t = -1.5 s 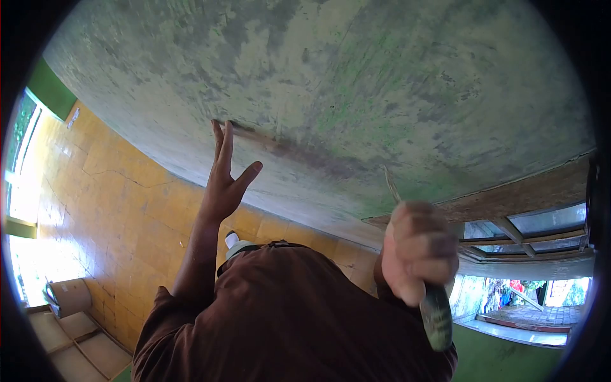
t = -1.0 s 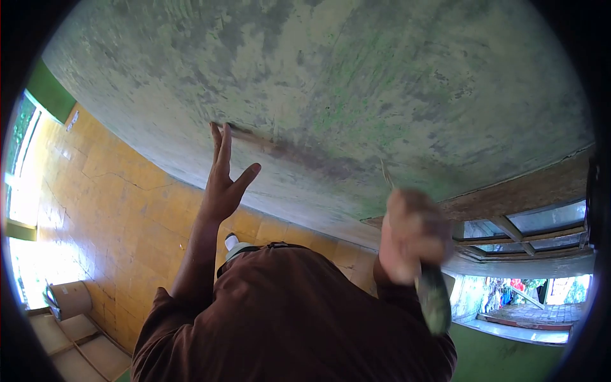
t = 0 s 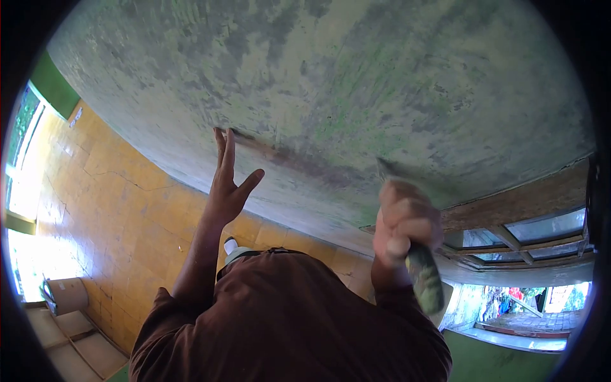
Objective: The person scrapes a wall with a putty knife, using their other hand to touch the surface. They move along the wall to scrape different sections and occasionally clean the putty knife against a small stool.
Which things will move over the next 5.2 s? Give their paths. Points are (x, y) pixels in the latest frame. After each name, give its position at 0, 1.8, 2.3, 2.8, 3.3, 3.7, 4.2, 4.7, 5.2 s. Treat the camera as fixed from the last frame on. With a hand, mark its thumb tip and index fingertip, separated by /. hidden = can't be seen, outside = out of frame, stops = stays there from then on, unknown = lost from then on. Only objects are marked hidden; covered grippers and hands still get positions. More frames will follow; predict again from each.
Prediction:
putty knife with green handle: (411, 232) (415, 237) (420, 253) (426, 261) (422, 252) (414, 239) (421, 264) (417, 246) (420, 234)
right hand: (390, 249)/(397, 242) (392, 263)/(403, 244) (393, 283)/(404, 262) (401, 270)/(406, 247) (391, 283)/(402, 251) (395, 263)/(401, 250) (397, 283)/(403, 266) (387, 245)/(397, 238) (408, 247)/(407, 232)

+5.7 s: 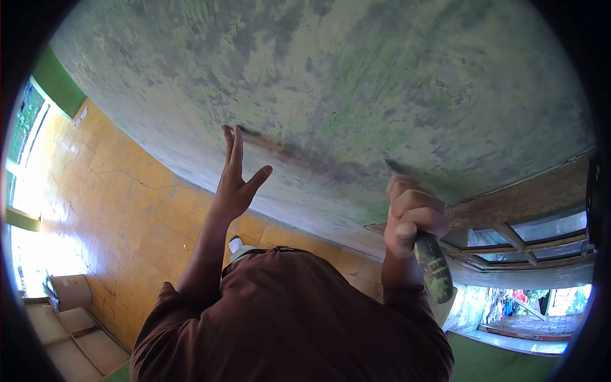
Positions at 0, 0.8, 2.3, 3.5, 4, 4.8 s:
putty knife with green handle: (418, 224) (423, 224) (428, 252) (351, 239) (324, 244) (399, 199)
right hand: (398, 233)/(401, 220) (406, 224)/(407, 222) (409, 250)/(408, 239) (374, 266)/(374, 249) (319, 243)/(326, 246) (386, 182)/(390, 208)

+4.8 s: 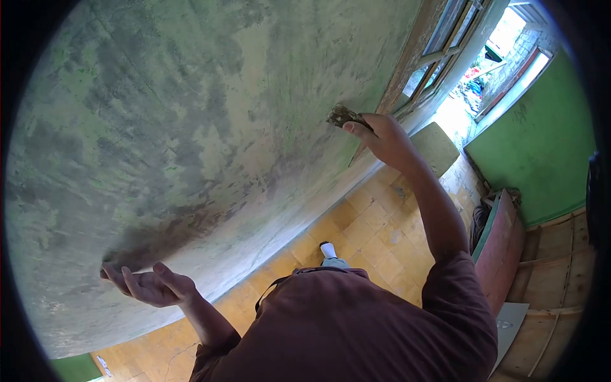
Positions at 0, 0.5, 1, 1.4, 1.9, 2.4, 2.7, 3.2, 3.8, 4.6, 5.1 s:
putty knife with green handle: (364, 126) (378, 136) (380, 133) (376, 133) (369, 137) (382, 149) (366, 142) (368, 164) (353, 145) (353, 179) (346, 162)
left hand: (152, 266)/(123, 265) (150, 252)/(126, 253) (148, 255)/(132, 250) (148, 258)/(136, 248) (149, 257)/(140, 246) (147, 259)/(139, 246) (151, 259)/(141, 245) (149, 261)/(136, 250) (153, 253)/(141, 243) stops
right hand: (348, 127)/(364, 136) (360, 135)/(374, 144) (362, 131)/(377, 142) (361, 132)/(378, 143) (353, 133)/(372, 147) (360, 143)/(376, 154) (345, 136)/(364, 147) (351, 156)/(365, 168) (334, 146)/(351, 159) (334, 170)/(345, 186) (332, 153)/(343, 174)

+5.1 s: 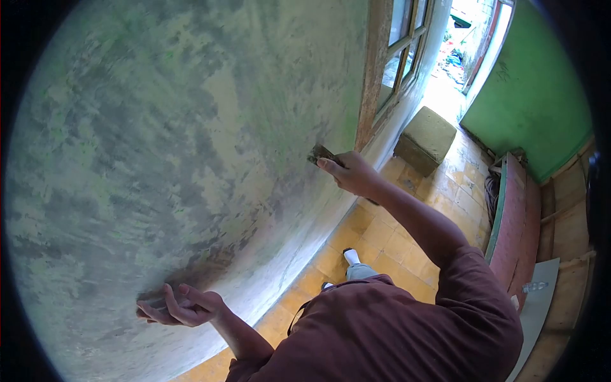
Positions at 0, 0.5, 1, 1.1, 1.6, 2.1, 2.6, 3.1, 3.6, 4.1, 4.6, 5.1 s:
putty knife with green handle: (341, 169) (343, 168) (346, 177) (353, 183) (337, 168) (340, 170) (319, 198) (353, 223) (433, 157) (456, 139) (468, 105) (494, 113)
right hand: (325, 164)/(341, 181) (325, 157)/(341, 178) (329, 170)/(342, 189) (333, 173)/(346, 192) (321, 162)/(336, 182) (322, 160)/(336, 182) (298, 200)/(311, 202) (352, 233)/(352, 229) (459, 161)/(450, 147) (456, 127)/(459, 127) (465, 104)/(466, 107) (491, 111)/(491, 112)

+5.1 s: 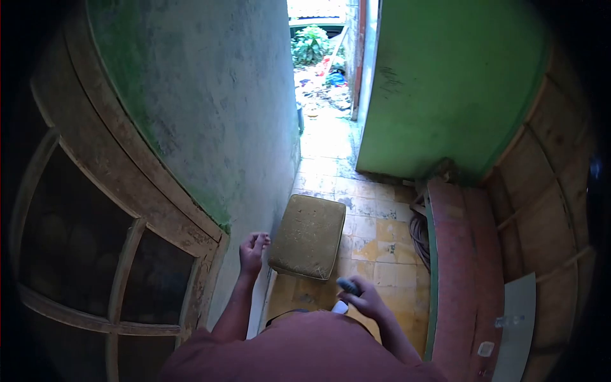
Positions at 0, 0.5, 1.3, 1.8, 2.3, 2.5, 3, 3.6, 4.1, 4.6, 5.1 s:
putty knife with green handle: (350, 288) (378, 248) (357, 121) (342, 128) (304, 150) (290, 152) (238, 118) (259, 131) (264, 132) (261, 134) (245, 126)
left hand: (264, 235)/(268, 236) (265, 196)/(271, 199) (255, 154)/(259, 157) (254, 170)/(253, 174) (184, 123)/(177, 106) (178, 129)/(172, 110) (178, 130)/(171, 111) unknown
right hand: (339, 296)/(344, 287) (372, 251)/(377, 249) (366, 123)/(362, 115) (344, 128)/(338, 131) (293, 141)/(294, 147) (277, 144)/(281, 150) (224, 107)/(230, 115) (243, 123)/(251, 130) (246, 124)/(253, 131) (244, 129)/(253, 134) (230, 119)/(237, 125)

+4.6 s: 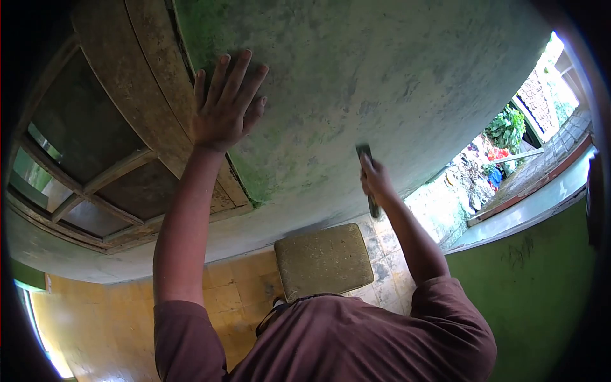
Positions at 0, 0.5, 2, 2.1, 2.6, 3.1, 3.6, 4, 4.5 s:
putty knife with green handle: (369, 180) (363, 155) (363, 170) (365, 147) (369, 153) (372, 166) (379, 257) (386, 292) (392, 306)
right hand: (362, 155)/(363, 169) (357, 130)/(357, 145) (359, 147)/(358, 161) (364, 120)/(361, 136) (365, 125)/(364, 142) (367, 141)/(365, 156) (385, 242)/(381, 244) (389, 281)/(383, 284) (396, 307)/(393, 307)

